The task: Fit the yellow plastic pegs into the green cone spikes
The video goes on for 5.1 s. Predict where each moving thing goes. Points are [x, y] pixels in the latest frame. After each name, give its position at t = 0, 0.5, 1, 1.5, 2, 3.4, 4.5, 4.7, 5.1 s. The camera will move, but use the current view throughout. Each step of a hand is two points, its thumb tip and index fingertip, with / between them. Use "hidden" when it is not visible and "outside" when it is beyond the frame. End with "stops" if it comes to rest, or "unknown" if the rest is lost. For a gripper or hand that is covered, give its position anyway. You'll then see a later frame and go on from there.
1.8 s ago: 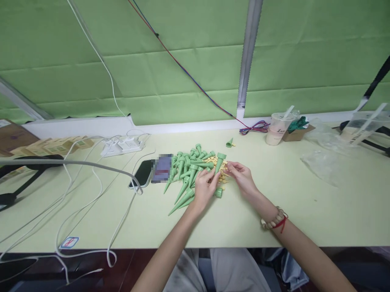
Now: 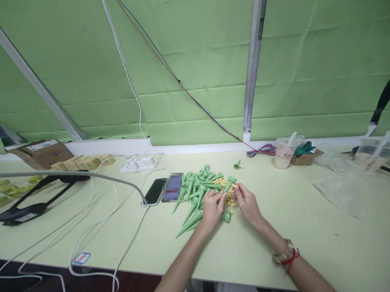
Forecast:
green cone spike: [229, 184] [226, 184] [228, 186] [230, 190] [226, 187] [222, 191] [222, 191] [221, 191] [218, 188]
yellow plastic peg: [235, 186] [232, 186] [234, 189] [233, 188] [233, 188] [228, 192] stops
left hand: [225, 194]/[228, 198] [222, 192]/[224, 186] [225, 192]/[230, 194] [228, 196]/[231, 188] [229, 195]/[232, 190] [229, 193]/[226, 199] [228, 193]/[223, 200] [227, 192]/[223, 199] [224, 190]/[218, 197]
right hand: [235, 187]/[232, 191] [234, 188]/[228, 189] [235, 190]/[232, 197] [236, 187]/[232, 196] [231, 191]/[228, 190] [229, 195]/[229, 195] [228, 196]/[228, 196] [228, 197]/[229, 196] [229, 192]/[226, 190]

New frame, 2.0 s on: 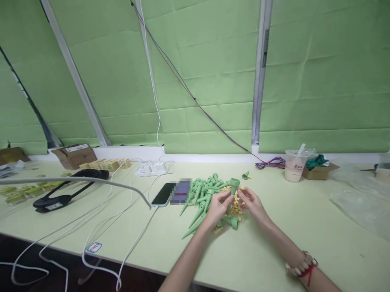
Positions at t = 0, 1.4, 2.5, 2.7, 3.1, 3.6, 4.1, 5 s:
green cone spike: [233, 187] [229, 192] [229, 192] [228, 192] [226, 189] [227, 192] stops
yellow plastic peg: [240, 189] [236, 192] [235, 195] [235, 194] [234, 193] [234, 195] stops
left hand: [236, 195]/[239, 192] [237, 194]/[233, 201] [236, 194]/[231, 202] [235, 193]/[231, 201] [231, 191]/[225, 198] [230, 194]/[227, 202] [229, 197]/[227, 201] [228, 197]/[225, 205]
right hand: [238, 190]/[235, 192] [236, 194]/[236, 196] [235, 196]/[235, 198] [235, 197]/[237, 198] [236, 193]/[234, 193] [235, 196]/[232, 194] [234, 199]/[230, 196] [234, 200]/[230, 197]

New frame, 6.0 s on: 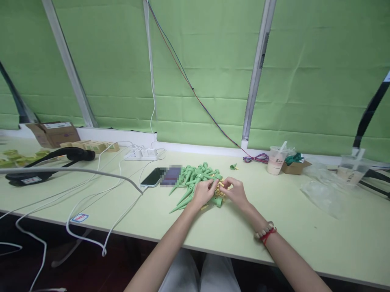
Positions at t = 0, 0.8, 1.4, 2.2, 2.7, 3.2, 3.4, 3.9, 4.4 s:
right hand: [220, 186]/[224, 189] [218, 182]/[220, 184] [221, 180]/[222, 183] [220, 183]/[218, 184] [219, 183]/[224, 186] [222, 181]/[220, 185] [220, 186]/[225, 187] [223, 180]/[221, 184] [221, 185]/[221, 182]

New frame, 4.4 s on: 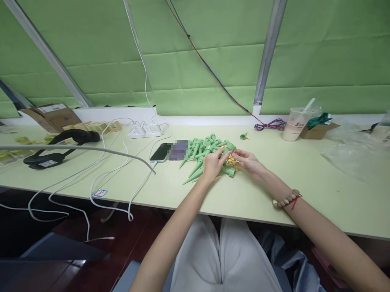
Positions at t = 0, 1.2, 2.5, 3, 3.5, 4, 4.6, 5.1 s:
right hand: [231, 155]/[230, 151] [235, 158]/[241, 159] [231, 153]/[233, 150] [233, 150]/[231, 153] [231, 155]/[235, 154] [232, 153]/[231, 153] [233, 148]/[231, 151] [231, 156]/[234, 158]

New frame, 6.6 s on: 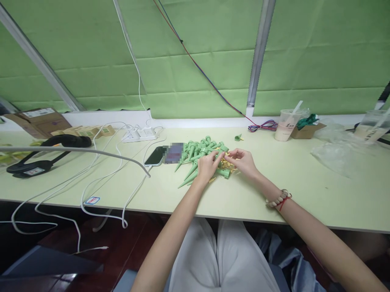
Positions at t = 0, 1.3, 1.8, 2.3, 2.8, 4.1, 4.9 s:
right hand: [224, 156]/[229, 157] [226, 158]/[229, 160] [224, 154]/[222, 154] [223, 159]/[228, 160] [223, 155]/[221, 155] [223, 157]/[228, 158] [226, 153]/[222, 155]

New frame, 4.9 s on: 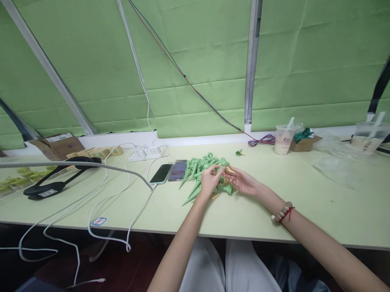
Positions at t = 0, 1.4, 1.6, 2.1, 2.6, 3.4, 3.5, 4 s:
green cone spike with yellow peg: [239, 152] [239, 152] [239, 152] [237, 152] [238, 157] [232, 148] [232, 147] [231, 154]
left hand: [225, 168]/[223, 172] [212, 159]/[206, 160] [217, 158]/[213, 154] [252, 185]/[247, 185] [235, 169]/[234, 165] [232, 157]/[235, 155] [232, 157]/[236, 156] [231, 158]/[235, 158]
right hand: [228, 169]/[225, 170] [240, 165]/[245, 159] [242, 163]/[245, 155] [239, 157]/[238, 153] [241, 154]/[241, 154] [230, 139]/[232, 143] [231, 139]/[234, 144] [228, 146]/[232, 150]

